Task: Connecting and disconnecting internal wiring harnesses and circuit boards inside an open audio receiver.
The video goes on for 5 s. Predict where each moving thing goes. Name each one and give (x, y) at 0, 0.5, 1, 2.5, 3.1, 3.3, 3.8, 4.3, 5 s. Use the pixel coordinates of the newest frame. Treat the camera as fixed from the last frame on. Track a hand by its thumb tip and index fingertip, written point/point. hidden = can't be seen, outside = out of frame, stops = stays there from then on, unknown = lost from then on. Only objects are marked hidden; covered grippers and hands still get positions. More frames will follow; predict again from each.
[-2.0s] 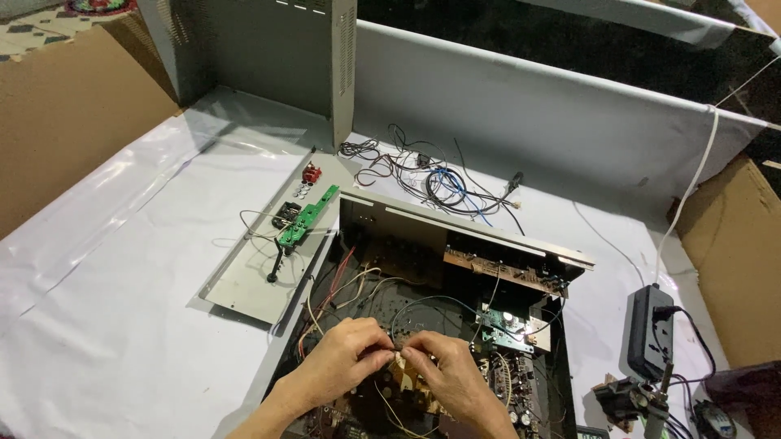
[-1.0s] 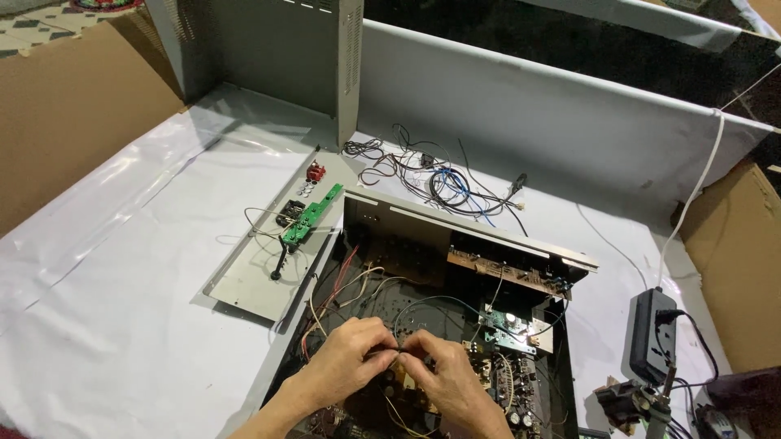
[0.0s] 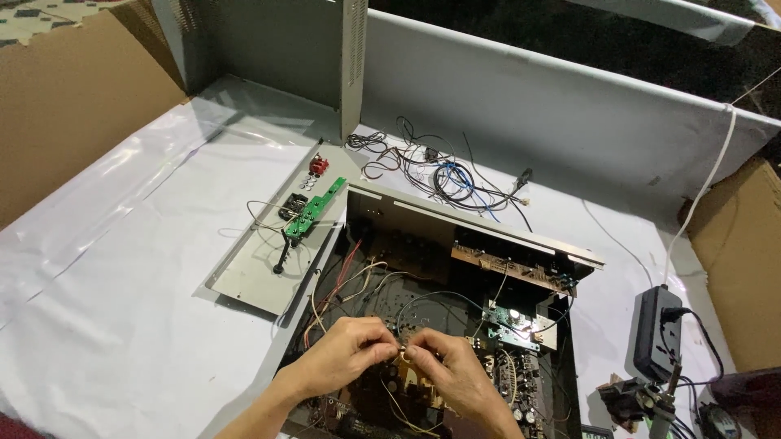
thin grey wire: (403, 348) (398, 349) (399, 351) (402, 343) (401, 345) (401, 346) (401, 347) (401, 345) (409, 306)
left hand: (396, 348)/(393, 359) (392, 352)/(388, 362) (395, 357)/(394, 363) (395, 346)/(392, 353) (394, 345)/(390, 355) (395, 348)/(389, 358) (397, 352)/(394, 354) (398, 350)/(393, 349) (355, 310)/(358, 308)
right hand: (406, 349)/(406, 362) (401, 352)/(401, 367) (398, 352)/(399, 371) (408, 347)/(405, 354) (405, 349)/(404, 360) (405, 345)/(403, 364) (403, 349)/(404, 362) (402, 352)/(402, 349) (455, 320)/(455, 310)

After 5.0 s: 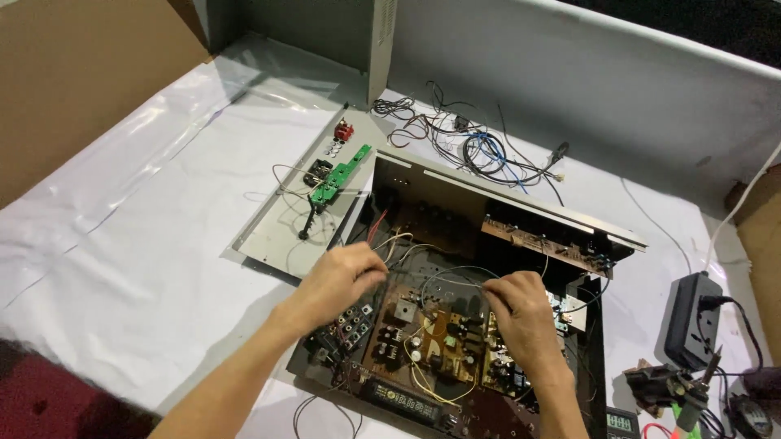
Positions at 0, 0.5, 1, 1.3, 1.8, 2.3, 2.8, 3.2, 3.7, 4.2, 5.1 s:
thin grey wire: (437, 278) (409, 293) (414, 304) (412, 306) (412, 310) (410, 310) (406, 312) (410, 312) (414, 304) (413, 304) (436, 282)
left hand: (383, 279)/(385, 278) (399, 292)/(396, 289) (407, 306)/(405, 311) (405, 309)/(404, 313) (406, 313)/(406, 313) (404, 313)/(405, 311) (402, 318)/(407, 314) (406, 316)/(408, 311) (406, 309)/(409, 302) (403, 306)/(401, 309) (376, 260)/(371, 258)
right hand: (484, 295)/(484, 285) (423, 298)/(419, 296) (422, 305)/(416, 319) (420, 307)/(416, 317) (411, 318)/(410, 319) (411, 314)/(411, 323) (408, 316)/(409, 320) (412, 317)/(411, 319) (419, 310)/(416, 312) (421, 312)/(420, 308) (494, 296)/(495, 276)

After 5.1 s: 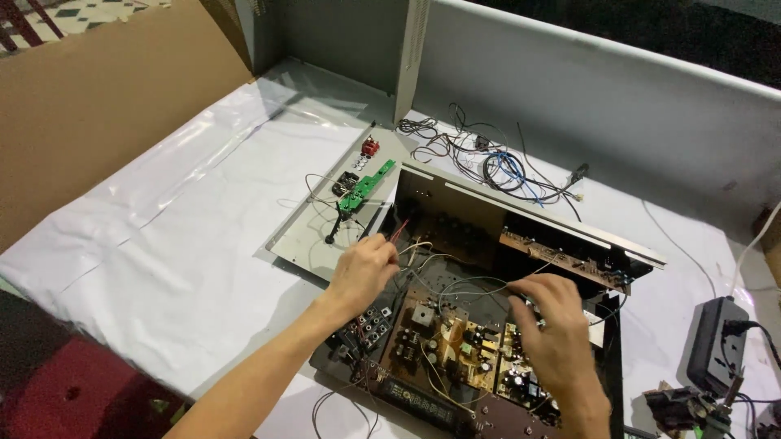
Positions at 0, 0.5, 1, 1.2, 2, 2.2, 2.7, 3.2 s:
thin grey wire: (454, 290) (461, 285) (461, 310) (468, 313) hidden hidden hidden hidden
yellow-brown power circuit board: (447, 344) (447, 344) (447, 344) (447, 344) (447, 344) (447, 344) (469, 352) (474, 352)
left hand: (397, 268)/(393, 265) (396, 259)/(388, 261) (388, 275)/(386, 274) (407, 293)/(404, 288) (427, 330)/(422, 330) (448, 351)/(445, 347) (453, 414)/(461, 368) (453, 366)/(450, 360)
right hand: (511, 304)/(512, 286) (530, 311)/(529, 300) (536, 320)/(535, 308) (543, 330)/(539, 316) (635, 402)/(631, 396) (608, 386)/(607, 374) (507, 391)/(502, 378) (520, 371)/(526, 373)

